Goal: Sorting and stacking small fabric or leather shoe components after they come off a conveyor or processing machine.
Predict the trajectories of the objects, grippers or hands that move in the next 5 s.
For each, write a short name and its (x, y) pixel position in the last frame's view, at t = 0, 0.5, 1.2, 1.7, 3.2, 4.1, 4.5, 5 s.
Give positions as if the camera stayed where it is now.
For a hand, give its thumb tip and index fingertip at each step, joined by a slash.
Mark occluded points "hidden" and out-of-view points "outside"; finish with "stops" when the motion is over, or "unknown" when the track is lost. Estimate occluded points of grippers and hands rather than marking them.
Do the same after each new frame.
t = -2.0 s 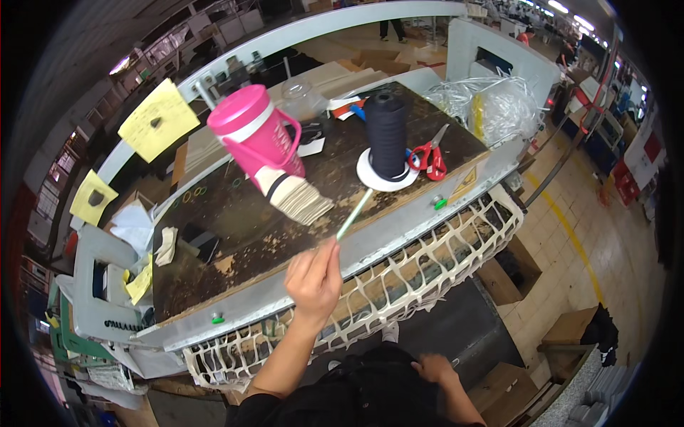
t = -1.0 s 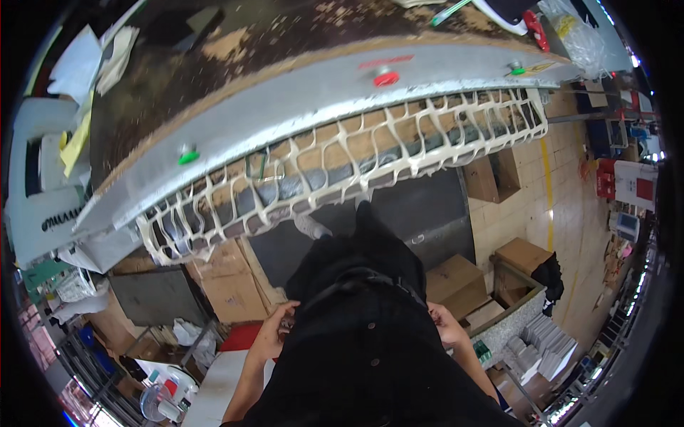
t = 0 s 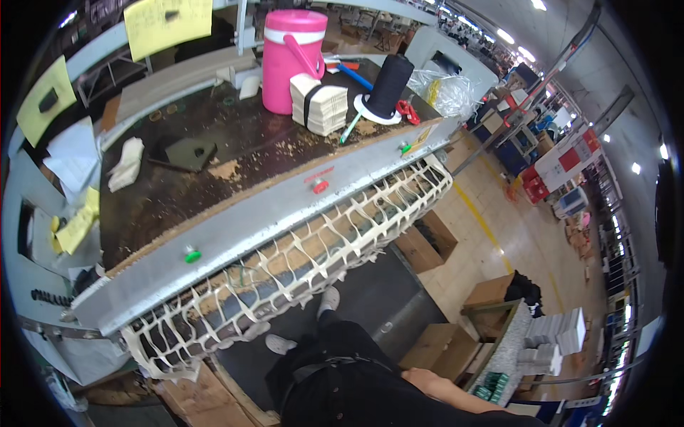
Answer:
green metal cutting die: (205, 310) (205, 310) (205, 310) (205, 310) (205, 310) (271, 307) (258, 310) (211, 273)
cream leather sheet with cut-out holes: (305, 267) (305, 267) (305, 267) (305, 267) (308, 259) (256, 291) stops
worn green sliding cutting board: (308, 272) (308, 272) (308, 272) (308, 272) (312, 268) (262, 299) stops
left hand: (264, 422)/(268, 414) (282, 346)/(279, 338) (271, 349)/(271, 353) (272, 368)/(269, 365) (303, 315)/(294, 311) (286, 308)/(265, 296) (264, 321)/(254, 303) (221, 279)/(199, 280)
right hand: (397, 386)/(396, 378) (326, 354)/(304, 344) (301, 381)/(299, 369) (315, 380)/(315, 369) (351, 291)/(363, 282) (476, 337)/(501, 318) (485, 269)/(503, 248) (240, 285)/(229, 262)

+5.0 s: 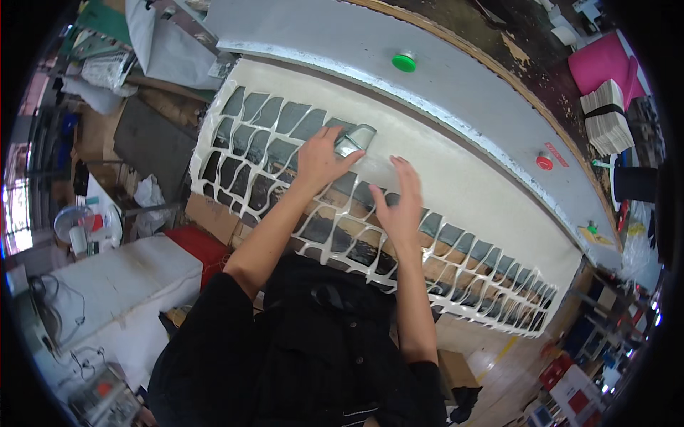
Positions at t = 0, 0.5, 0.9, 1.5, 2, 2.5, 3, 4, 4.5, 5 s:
green metal cutting die: (355, 140) (356, 144) (354, 144) (356, 144) (354, 143) (352, 139) (338, 105) (345, 115) (348, 120) (353, 122)
cream leather sheet with cut-out holes: (369, 190) (369, 190) (369, 190) (369, 190) (369, 190) (369, 190) (366, 174) (364, 162) (363, 174) (363, 174)
worn green sliding cutting board: (364, 201) (364, 201) (364, 201) (364, 201) (364, 201) (364, 201) (363, 180) (362, 168) (359, 185) (359, 185)
left hand: (359, 156)/(339, 133) (340, 161)/(339, 146) (337, 162)/(338, 147) (334, 190)/(327, 159) (333, 188)/(328, 156) (334, 158)/(336, 141) (310, 184)/(314, 165) (314, 203)/(318, 188) (363, 161)/(351, 125) (351, 145)/(345, 121)
right hand: (373, 186)/(391, 159) (351, 164)/(364, 146) (350, 164)/(363, 146) (350, 164)/(363, 145) (349, 162)/(362, 145) (349, 160)/(363, 142) (341, 92)/(355, 106) (340, 217)/(353, 205) (368, 197)/(373, 198) (374, 163)/(380, 162)

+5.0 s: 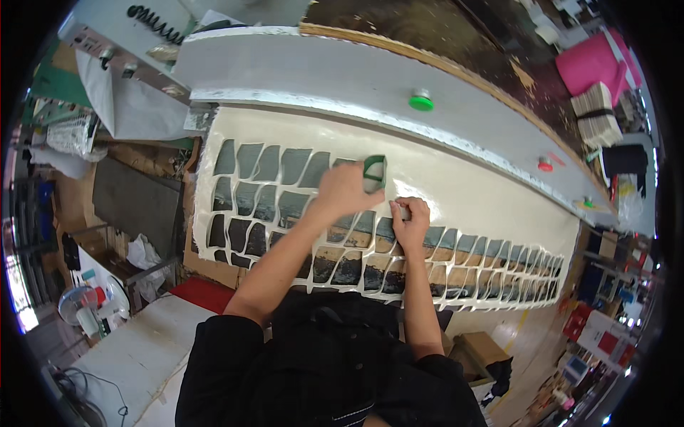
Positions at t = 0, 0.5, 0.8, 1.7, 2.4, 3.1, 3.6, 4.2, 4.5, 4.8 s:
green metal cutting die: (374, 174) (392, 188) (392, 187) (391, 177) (391, 177) (391, 177) (396, 179) (416, 194) (409, 195) (410, 197)
cream leather sheet with cut-out holes: (383, 213) (383, 213) (383, 213) (386, 226) (398, 252) (388, 240) (385, 222) (407, 226) stops
worn green sliding cutting board: (381, 224) (381, 224) (381, 224) (383, 234) (396, 255) (385, 246) (383, 231) (404, 235) stops
left hand: (375, 195)/(362, 169) (368, 188)/(390, 170) (373, 227)/(375, 194) (382, 206)/(375, 177) (350, 281)/(339, 267) (345, 291)/(339, 274) (400, 192)/(388, 162) (399, 216)/(408, 203) (395, 216)/(393, 202) (395, 217)/(394, 205)
right hand: (393, 204)/(399, 201) (388, 213)/(409, 182) (380, 207)/(397, 183) (383, 211)/(414, 184) (361, 290)/(372, 276) (365, 293)/(377, 281) (387, 270)/(394, 260) (411, 215)/(423, 191) (404, 213)/(414, 194) (405, 216)/(415, 196)

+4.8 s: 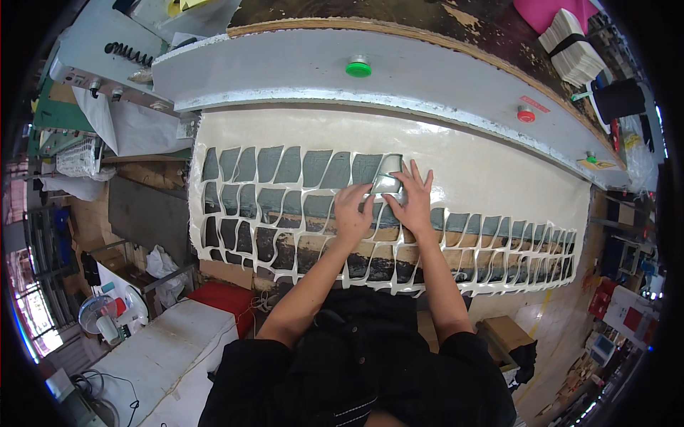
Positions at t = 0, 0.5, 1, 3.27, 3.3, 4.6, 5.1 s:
green metal cutting die: (388, 175) (386, 168) hidden (418, 192) (417, 192) (422, 197) (423, 196)
cream leather sheet with cut-out holes: (383, 203) (381, 209) (388, 233) (393, 218) (393, 218) (397, 213) (400, 208)
worn green sliding cutting board: (382, 213) (379, 220) (386, 240) (391, 229) (391, 229) (395, 219) (397, 213)
left hand: (372, 197)/(369, 185) (370, 191)/(366, 176) (337, 199)/(328, 203) (388, 220)/(375, 197) (390, 221)/(377, 197) (354, 134)/(328, 137) (337, 258)/(324, 249)
right hand: (385, 195)/(392, 173) (383, 195)/(398, 166) (365, 285)/(369, 264) (398, 208)/(419, 186) (400, 207)/(419, 185) (384, 282)/(394, 263) (378, 281)/(386, 264)

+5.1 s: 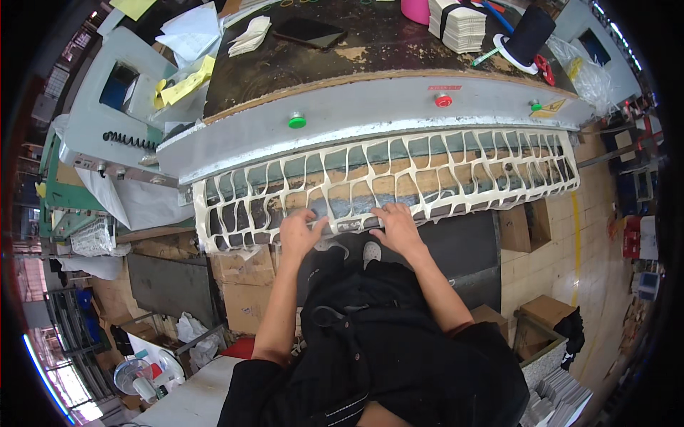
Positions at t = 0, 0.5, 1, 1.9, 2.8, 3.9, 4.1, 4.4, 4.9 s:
green metal cutting die: (363, 123) (364, 123) (366, 122) (379, 167) (385, 131) (386, 132) (385, 125) hidden hidden
cream leather sheet with cut-out holes: (379, 179) (375, 180) (374, 190) (381, 195) (381, 195) (391, 188) (388, 187) (389, 185) (392, 180)
worn green sliding cutting board: (379, 185) (375, 185) (376, 198) (383, 206) (383, 206) (392, 197) (390, 196) (390, 192) (392, 185)
small bunch of cream cut pieces: hidden hidden hidden (369, 170) (291, 158) stops
left hand: (325, 216)/(313, 215) (330, 210)/(314, 218) (334, 218)/(321, 233) (384, 178)/(378, 173) (382, 154)/(371, 137) (380, 152)/(374, 140) (354, 137)/(342, 127) (293, 122)/(281, 134) (385, 220)/(369, 214)
right hand: (373, 232)/(373, 210) (374, 223)/(374, 207) (368, 142)/(385, 120) (398, 178)/(386, 189) (392, 155)/(393, 149) (392, 149)/(394, 141) (396, 150)/(402, 139) (412, 211)/(414, 199) (411, 225)/(410, 206)

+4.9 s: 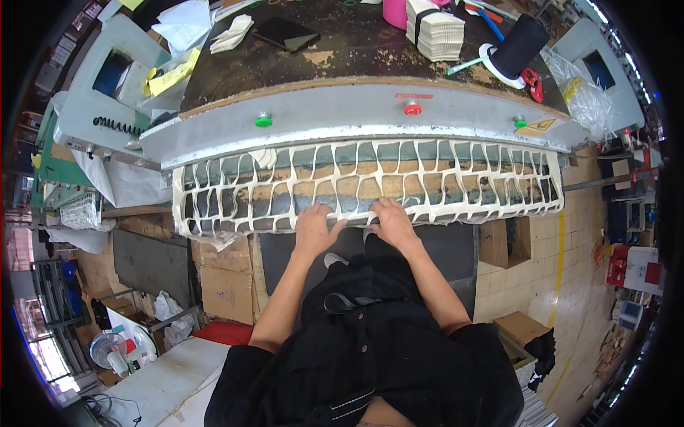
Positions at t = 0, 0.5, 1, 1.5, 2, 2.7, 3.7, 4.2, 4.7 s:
green metal cutting die: hidden hidden (363, 133) (380, 126) (377, 133) (380, 130) (380, 130) (380, 130) (373, 134)
cream leather sheet with cut-out holes: (363, 181) (358, 180) (358, 174) (358, 174) (358, 174) (361, 172) (370, 183) (368, 177) (368, 165)
left hand: (344, 222)/(330, 214) (343, 218)/(330, 215) (362, 182)/(344, 154) (357, 171)/(343, 152) (383, 162)/(365, 139) (379, 157)/(363, 138) (355, 222)/(343, 211) (358, 215)/(343, 204) (385, 172)/(364, 146)
right hand: (371, 228)/(372, 210) (375, 226)/(375, 212) (354, 141)/(371, 125) (395, 140)/(376, 130) (377, 153)/(379, 129) (383, 152)/(388, 121) (389, 227)/(392, 210) (392, 229)/(398, 212) (368, 143)/(379, 122)

